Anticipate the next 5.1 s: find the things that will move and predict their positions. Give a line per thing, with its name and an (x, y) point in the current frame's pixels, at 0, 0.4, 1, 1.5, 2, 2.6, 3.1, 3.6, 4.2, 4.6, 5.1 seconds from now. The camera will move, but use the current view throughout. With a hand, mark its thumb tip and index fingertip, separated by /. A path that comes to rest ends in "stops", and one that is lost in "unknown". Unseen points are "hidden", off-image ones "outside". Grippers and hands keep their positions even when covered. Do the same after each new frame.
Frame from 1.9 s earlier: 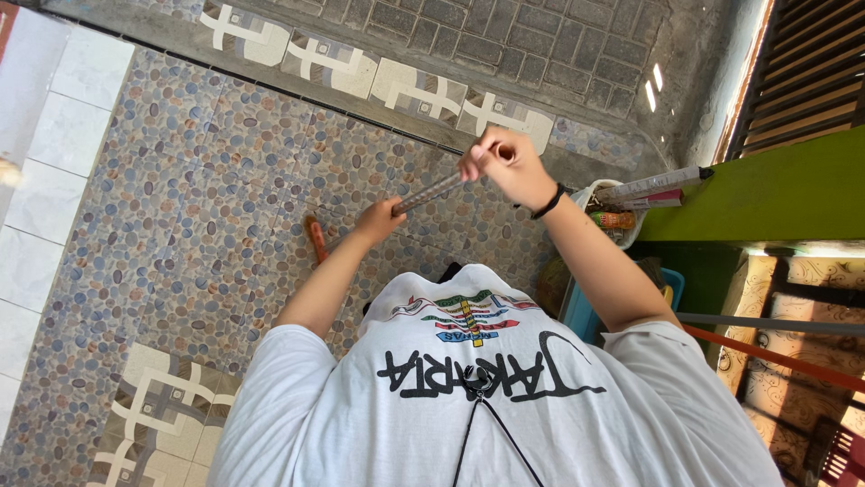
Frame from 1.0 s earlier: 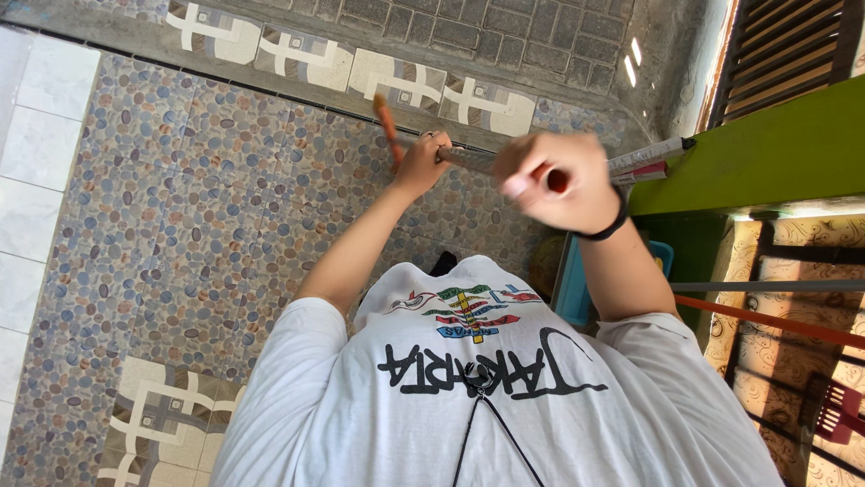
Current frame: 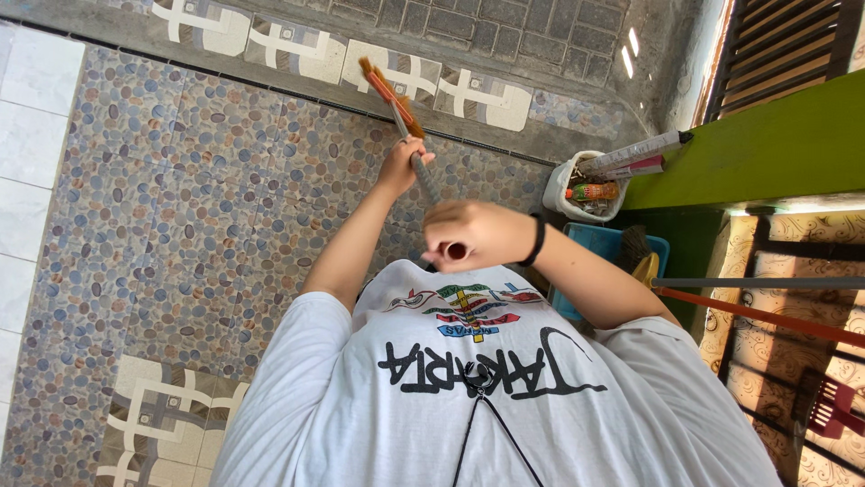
broom with orange head and striped gray handle: (416, 164) (411, 163) (388, 181) (449, 162) (372, 166) (430, 184) (449, 169) (400, 178) (461, 178) (431, 177) (434, 199)
left hand: (435, 156)/(421, 157) (417, 166)/(408, 158) (393, 181)/(390, 174) (457, 164)/(455, 153) (372, 169)/(367, 162) (432, 185)/(431, 181) (452, 165)/(442, 170) (398, 182)/(392, 181) (471, 179)/(460, 178) (439, 187)/(418, 189) (437, 207)/(430, 206)
right hand: (427, 263)/(448, 252) (542, 105)/(548, 127) (419, 168)/(434, 166) (467, 198)/(490, 182) (459, 139)/(454, 145) (432, 212)/(459, 213) (571, 178)/(569, 197) (462, 185)/(475, 195) (470, 223)/(494, 224) (587, 100)/(570, 118) (481, 162)/(492, 178)

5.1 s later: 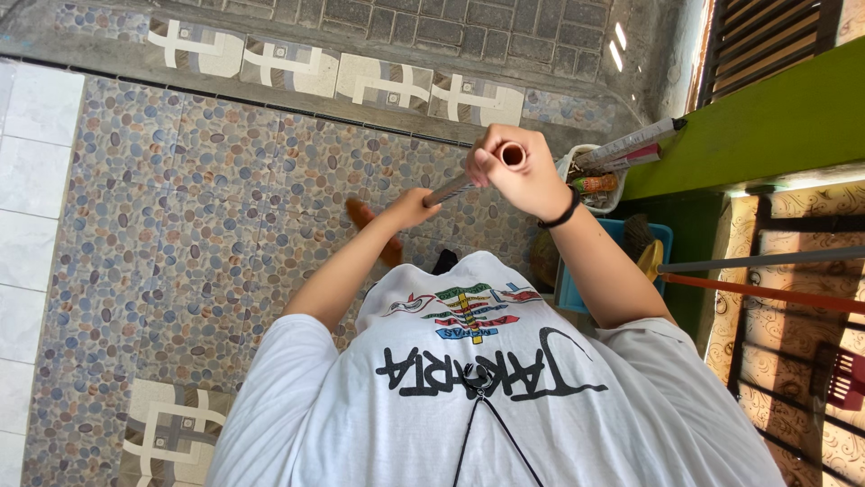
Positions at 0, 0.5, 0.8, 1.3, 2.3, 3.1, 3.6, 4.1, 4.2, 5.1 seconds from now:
broom with orange head and striped gray handle: (434, 198) (454, 180) (461, 170) (451, 197) (458, 173) (452, 181) (409, 173) (321, 188) (324, 182) (244, 170)
left hand: (437, 207)/(430, 206) (467, 175)/(458, 174) (465, 178)/(459, 166) (457, 205)/(448, 204) (460, 180)/(456, 166) (466, 175)/(462, 173) (415, 176)/(412, 156) (329, 194)/(329, 187) (334, 187)/(336, 181) (310, 180)/(302, 171)
right hand: (479, 155)/(490, 171) (440, 255)/(463, 245) (573, 155)/(575, 175) (519, 143)/(531, 163) (572, 143)/(577, 162) (443, 251)/(465, 239) (529, 159)/(527, 168) (371, 165)/(373, 172) (365, 159)/(370, 168) (214, 157)/(257, 179)

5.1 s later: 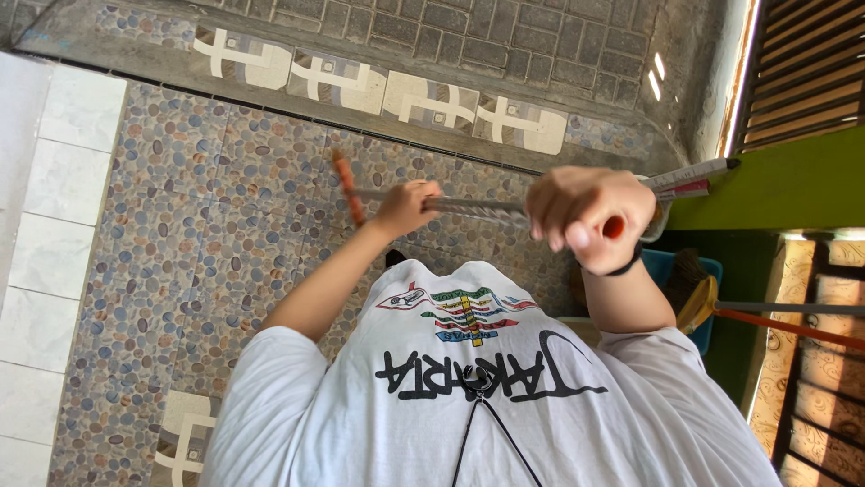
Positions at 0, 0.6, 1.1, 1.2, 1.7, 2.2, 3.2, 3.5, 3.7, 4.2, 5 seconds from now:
broom with orange head and striped gray handle: (435, 204) (322, 206) (374, 165) (378, 161) (323, 185) (292, 213) (289, 184) (262, 207) (274, 208) (332, 174) (281, 185)
left hand: (440, 209)/(435, 199) (332, 214)/(329, 214) (406, 171)/(400, 176) (411, 165)/(401, 171) (356, 192)/(342, 192) (309, 221)/(310, 219) (326, 183)/(322, 181) (281, 214)/(276, 208) (292, 208)/(291, 202) (363, 179)/(364, 176) (317, 188)/(314, 183)
right hand: (568, 222)/(576, 239) (359, 182)/(364, 189) (319, 214)/(350, 205) (321, 213)/(351, 206) (421, 90)/(415, 92) (314, 199)/(325, 195) (322, 129)/(341, 143) (291, 173)/(289, 170) (294, 184)/(303, 186) (322, 139)/(352, 157) (321, 103)/(346, 128)

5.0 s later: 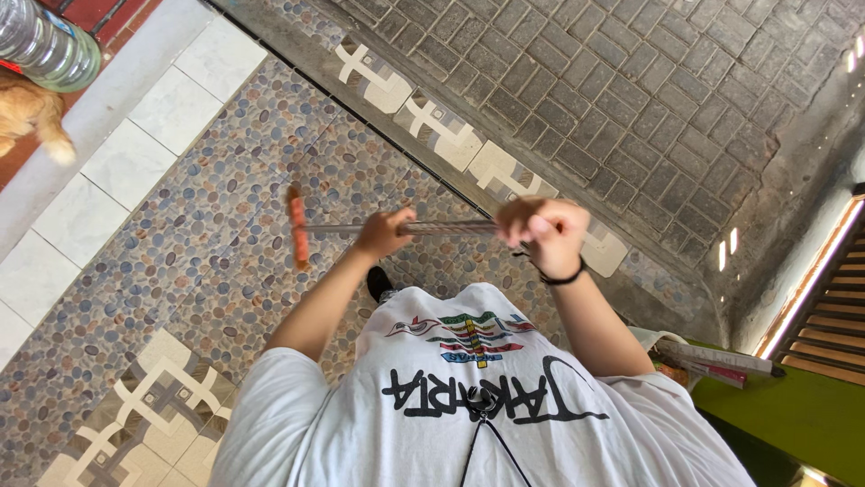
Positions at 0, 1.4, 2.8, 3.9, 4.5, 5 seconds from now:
broom with orange head and striped gray handle: (409, 227) (467, 219) (474, 204) (380, 202) (473, 207) (450, 213)
left hand: (413, 229)/(413, 224) (474, 226)/(474, 217) (484, 214)/(486, 211) (379, 210)/(378, 209) (484, 221)/(484, 218) (457, 221)/(453, 219)
right hand: (537, 218)/(533, 239) (546, 241)/(561, 266) (454, 225)/(480, 234) (438, 194)/(441, 205) (458, 224)/(491, 237) (577, 230)/(572, 247)

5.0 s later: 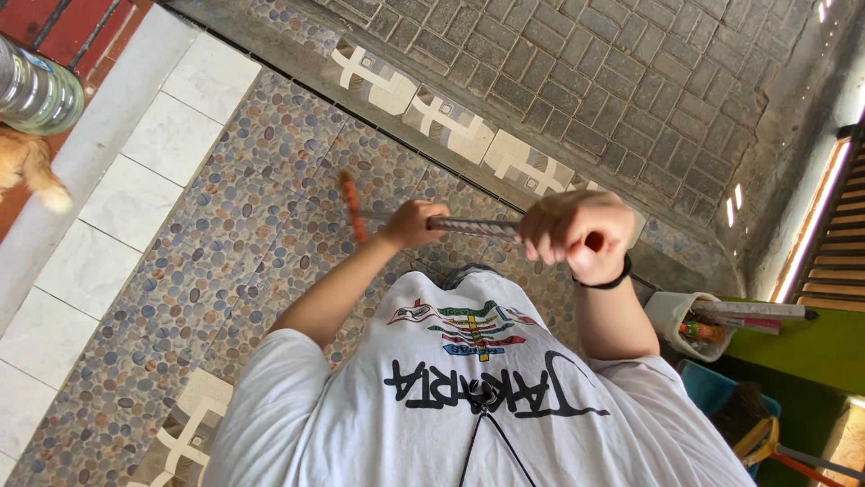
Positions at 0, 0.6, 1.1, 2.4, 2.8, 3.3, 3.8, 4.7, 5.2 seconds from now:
broom with orange head and striped gray handle: (438, 223) (346, 228) (420, 209) (350, 215) (437, 199) (423, 203) (327, 205) (453, 201) (346, 194)
left hand: (447, 224)/(443, 222) (352, 233)/(347, 229) (432, 215)/(431, 211) (354, 216)/(350, 217) (449, 206)/(441, 206) (444, 210)/(430, 202) (335, 209)/(326, 210) (464, 208)/(456, 204) (351, 197)/(348, 199)
right hand: (572, 242)/(568, 255) (399, 229)/(400, 226) (428, 218)/(445, 227) (395, 214)/(396, 217) (469, 202)/(496, 212) (584, 208)/(576, 224) (388, 201)/(377, 189) (562, 208)/(567, 228) (435, 174)/(445, 187)

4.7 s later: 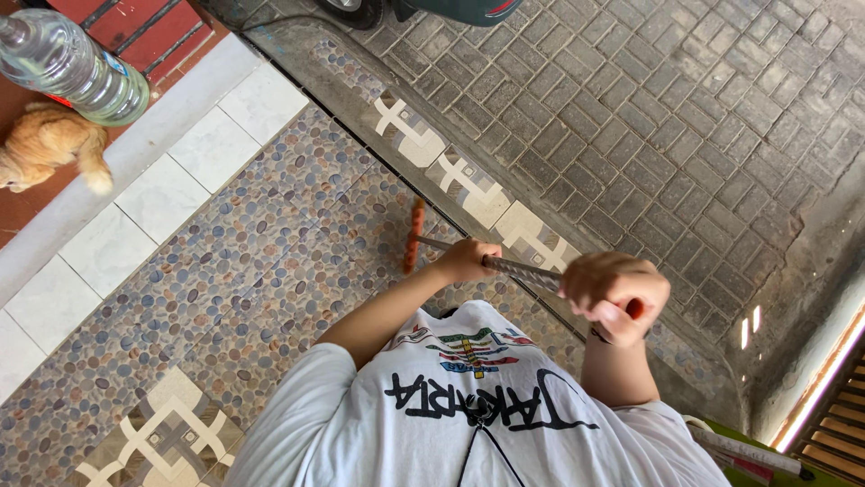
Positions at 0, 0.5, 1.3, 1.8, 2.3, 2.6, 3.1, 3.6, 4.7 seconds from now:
broom with orange head and striped gray handle: (493, 262) (394, 235) (471, 245) (435, 220) (340, 206) (391, 202) (439, 223) (373, 205) (422, 215)
left hand: (498, 268)/(491, 263) (393, 235)/(389, 236) (476, 253)/(475, 250) (451, 228)/(443, 225) (344, 211)/(343, 211) (399, 211)/(398, 213) (465, 237)/(468, 229) (384, 212)/(389, 205) (443, 227)/(450, 214)
right hand: (605, 297)/(605, 315) (485, 238)/(491, 250) (497, 260)/(515, 277) (540, 222)/(548, 240) (393, 193)/(385, 193) (444, 178)/(454, 196) (424, 233)/(450, 241) (458, 212)/(470, 226) (405, 224)/(432, 236)

